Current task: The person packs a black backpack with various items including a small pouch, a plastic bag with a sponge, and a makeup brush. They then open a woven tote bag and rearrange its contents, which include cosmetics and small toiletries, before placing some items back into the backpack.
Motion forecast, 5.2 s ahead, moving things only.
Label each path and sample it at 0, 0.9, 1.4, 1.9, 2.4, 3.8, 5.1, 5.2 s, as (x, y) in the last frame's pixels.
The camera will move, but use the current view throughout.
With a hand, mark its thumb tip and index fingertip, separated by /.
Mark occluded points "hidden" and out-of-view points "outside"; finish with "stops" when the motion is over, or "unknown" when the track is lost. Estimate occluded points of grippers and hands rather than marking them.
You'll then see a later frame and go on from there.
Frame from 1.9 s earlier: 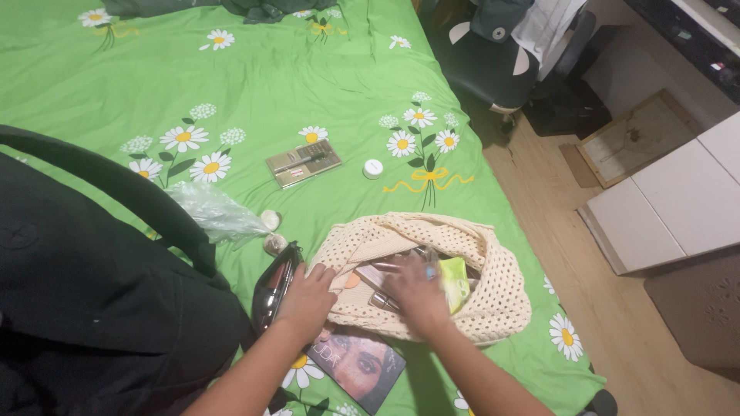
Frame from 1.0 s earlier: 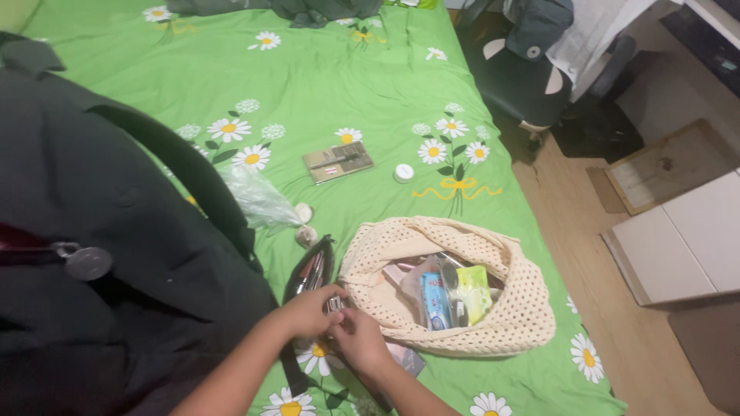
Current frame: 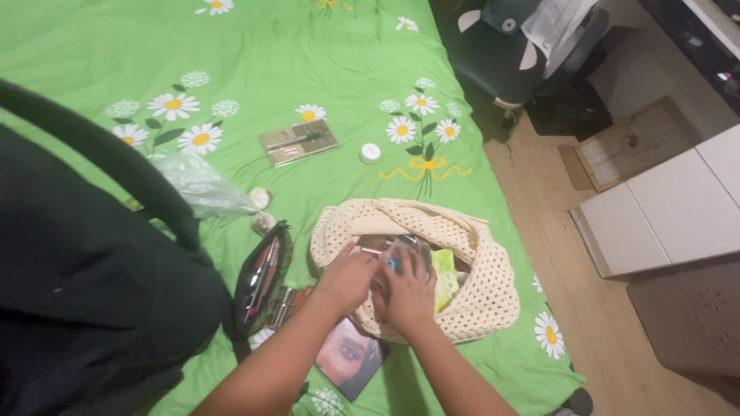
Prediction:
cream woven tote bag: (416, 270) (411, 275) (423, 275) (417, 282) (417, 278) (436, 264) (429, 278) (431, 277)
rose-gold mascara tube: hidden (381, 245) (349, 233) hidden hidden hidden (328, 283) (328, 283)
lime green packet: (445, 276) (445, 276) (445, 276) (445, 276) (445, 276) (445, 276) (445, 276) (431, 265)
blue packet: (393, 266) (406, 285) stops
left hand: (363, 279)/(378, 266) (374, 272)/(373, 253) (327, 248)/(327, 237) (304, 305)/(295, 273) (352, 297)/(369, 267) (361, 243)/(375, 187) (400, 271)/(388, 254) (403, 258)/(401, 243)
right hand: (380, 299)/(381, 264) (439, 291)/(451, 270) (426, 302)/(433, 276) (328, 338)/(322, 310) (370, 325)/(361, 314) (484, 301)/(503, 252) (482, 309)/(506, 258) (486, 303)/(513, 261)

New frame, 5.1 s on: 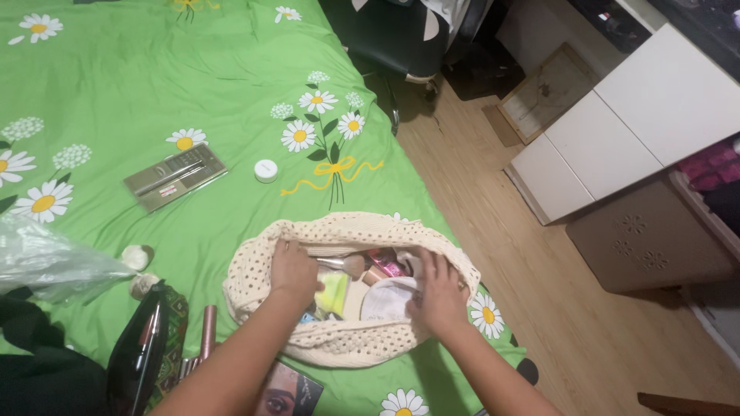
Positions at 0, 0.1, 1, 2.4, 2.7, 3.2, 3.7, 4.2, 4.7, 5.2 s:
cream woven tote bag: (350, 289) (352, 287) (349, 295) (347, 292) (345, 289) (347, 293) (344, 293) (343, 292) (341, 279) (343, 273)
white cosmetic tube: hidden hidden hidden (418, 271) (418, 271) (409, 264) (436, 238) (418, 227) (417, 234) (358, 273)
white cloth: (390, 299) (390, 299) (360, 296) (393, 304) (381, 304) (362, 305) stops
lime green packet: (332, 292) (332, 287) (287, 267) (317, 277) stops
left hand: (318, 288)/(303, 273) (318, 275)/(313, 258) (335, 283)/(332, 250) (396, 279)/(409, 272) (409, 302)/(393, 286) (385, 286)/(381, 284) (380, 289)/(380, 278) (359, 229)/(359, 201) (341, 176)/(331, 177) (341, 169)/(334, 171)
right hand: (410, 309)/(424, 249) (414, 300)/(433, 250) (418, 335)/(431, 311) (440, 283)/(437, 266) (437, 284)/(440, 256) (407, 274)/(422, 257) (428, 237)/(439, 242) (442, 219)/(441, 222) (410, 243)/(422, 234) (379, 229)/(383, 220)

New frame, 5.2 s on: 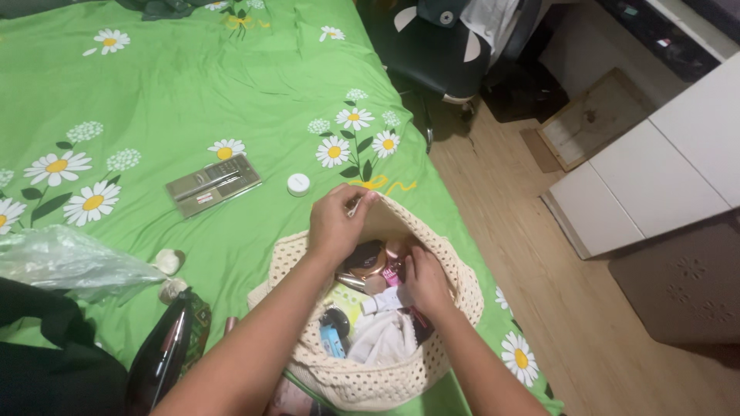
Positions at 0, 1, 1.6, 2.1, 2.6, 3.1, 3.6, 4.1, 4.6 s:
round bronze compact: (365, 257) hidden hidden (320, 263) outside outside stops
small clear bottle with silver cap: hidden hidden hidden (353, 276) outside outside outside outside (206, 405)
white cosmetic tube: (384, 302) (401, 309) stops
left hand: (376, 195)/(368, 196) (382, 255)/(380, 254) (378, 285)/(379, 248) (312, 257)/(311, 238) (202, 408)/(211, 387) (215, 342)/(232, 334) outside/(238, 410) outside/(245, 412) (256, 337)/(259, 308)
right hand: (408, 256)/(412, 246) (430, 264)/(425, 257) (438, 279)/(432, 275) (364, 271)/(356, 265) (234, 415)/(243, 387) (261, 369)/(260, 362) (328, 365)/(324, 359) (262, 411)/(260, 407) (293, 357)/(279, 342)

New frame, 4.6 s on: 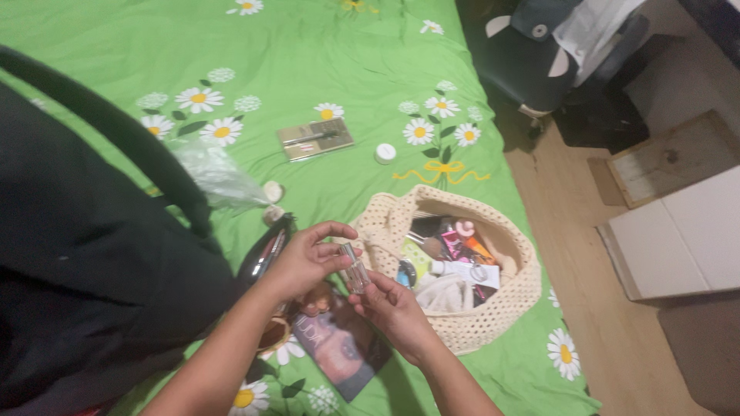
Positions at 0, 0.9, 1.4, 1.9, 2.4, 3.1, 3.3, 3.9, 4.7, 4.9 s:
cream woven tote bag: (444, 268) (444, 268) (444, 268) (444, 268) (444, 268) (433, 278) (432, 275) (431, 280) (435, 279) (438, 276)
small clear bottle with silver cap: (355, 269) (413, 255) (402, 256) (398, 262) (386, 268) (427, 245) hidden hidden hidden hidden
black brush in clear wrapper: hidden hidden hidden hidden hidden (430, 230) (430, 231) (430, 233) (433, 231) (398, 225)
left hand: (349, 262)/(353, 241) (399, 252)/(406, 243) (366, 246)/(374, 244) (365, 243)/(365, 246) (370, 257)/(372, 256) (402, 242)/(404, 235) (431, 244)/(429, 238) (417, 240)/(412, 232) (419, 211)/(413, 203) (394, 186)/(387, 176)
right hand: (370, 288)/(357, 276) (404, 267)/(396, 277) (388, 272)/(390, 266) (388, 278)/(397, 265) (378, 276)/(383, 266) (451, 284)/(453, 271) (451, 287)/(456, 261) (449, 260)/(461, 263) (467, 253)/(481, 230) (448, 235)/(448, 228)

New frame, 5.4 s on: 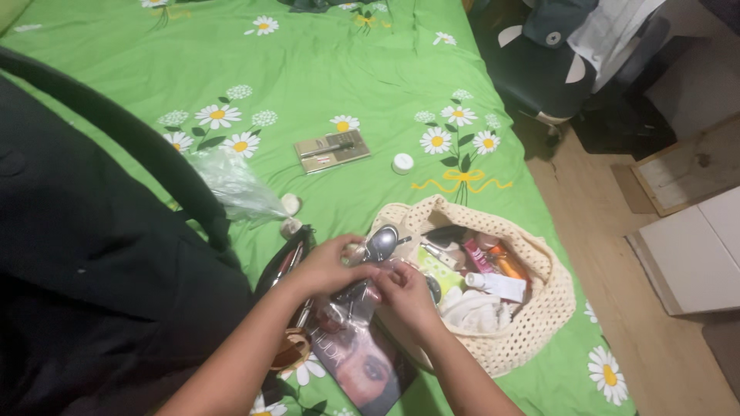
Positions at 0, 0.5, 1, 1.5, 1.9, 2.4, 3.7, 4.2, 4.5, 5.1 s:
cream woven tote bag: (469, 284) (469, 284) (469, 284) (453, 293) (447, 294) (450, 295) (450, 300) (462, 291) stops
black brush in clear wrapper: (364, 272) (339, 260) (317, 269) stops
red lip gloss tube: hidden hidden hidden hidden hidden (471, 279) (464, 281) (382, 214) (334, 263) (344, 250)
foundation bottle with black cap: hidden hidden (495, 308) (495, 308) (495, 308) hidden (496, 294) (489, 293) (490, 294) (393, 269)
white cosmetic tube: (497, 285) (497, 285) (497, 285) (497, 285) (497, 285) (512, 264) (499, 273) (504, 270) stops
white cloth: (474, 312) (474, 312) (504, 334) (501, 332) (500, 334) (479, 315) stops
lime green packet: (438, 272) (438, 272) (446, 281) (453, 289) (454, 290) (457, 293) (449, 289) stops
left hand: (373, 264)/(359, 237) (345, 269)/(343, 239) (448, 290)/(454, 285) (447, 308)/(446, 266) (443, 310)/(444, 268) (444, 315)/(445, 274) (438, 277)/(439, 264) (391, 235)/(377, 245) (335, 289)/(314, 278) (311, 261)/(313, 261)
right hand: (375, 273)/(369, 267) (394, 289)/(393, 283) (441, 313)/(447, 298) (447, 318)/(447, 301) (443, 315)/(443, 300) (499, 270)/(517, 259) (489, 288)/(515, 266) (496, 307)/(513, 293) (489, 308)/(509, 290) (394, 281)/(403, 260)

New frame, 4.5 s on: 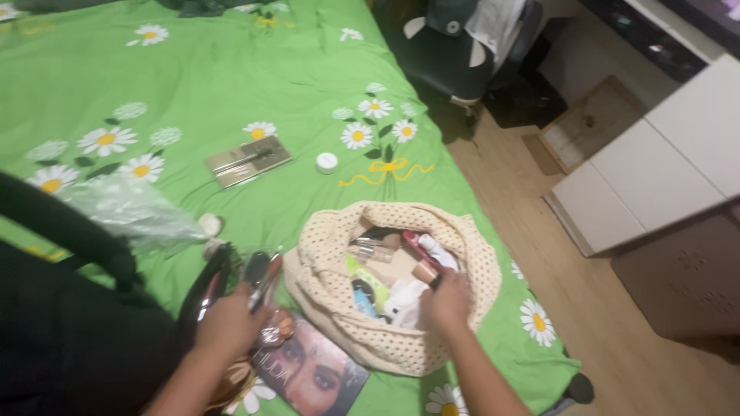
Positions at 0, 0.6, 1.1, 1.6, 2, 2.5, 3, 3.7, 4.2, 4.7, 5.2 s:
gold makeup palette: (249, 161) (249, 161) (249, 161) (249, 161) (249, 161) (249, 161) (249, 161) (249, 161) (249, 161) (259, 162) (363, 164)
small white round jar: (327, 162) (327, 162) (327, 162) (327, 162) (327, 162) (324, 172) (268, 210) (250, 282) (257, 285) stops
red lip gloss tube: (268, 278) (275, 263) (275, 263) (275, 263) (275, 263) (275, 263) (275, 263) (275, 263) (275, 263) (275, 263) hidden
foundation bottle with black cap: (430, 275) (331, 272) (272, 304) stops
left hand: (274, 305)/(250, 299) (241, 282)/(245, 281) (235, 284)/(231, 281) (344, 235)/(345, 224) (279, 237)/(281, 208) (284, 231)/(276, 196) (268, 213)/(268, 204) (244, 243)/(248, 235) (235, 189)/(223, 181) (236, 174)/(229, 189) (327, 191)/(333, 196)
right hand: (429, 289)/(444, 269) (330, 284)/(336, 261) (279, 314)/(275, 270) (362, 235)/(353, 226) (333, 184)/(328, 165) (321, 181)/(320, 163) (255, 210)/(271, 199) (292, 263)/(292, 254) (282, 227)/(282, 212) (257, 231)/(281, 212) (350, 176)/(345, 183)

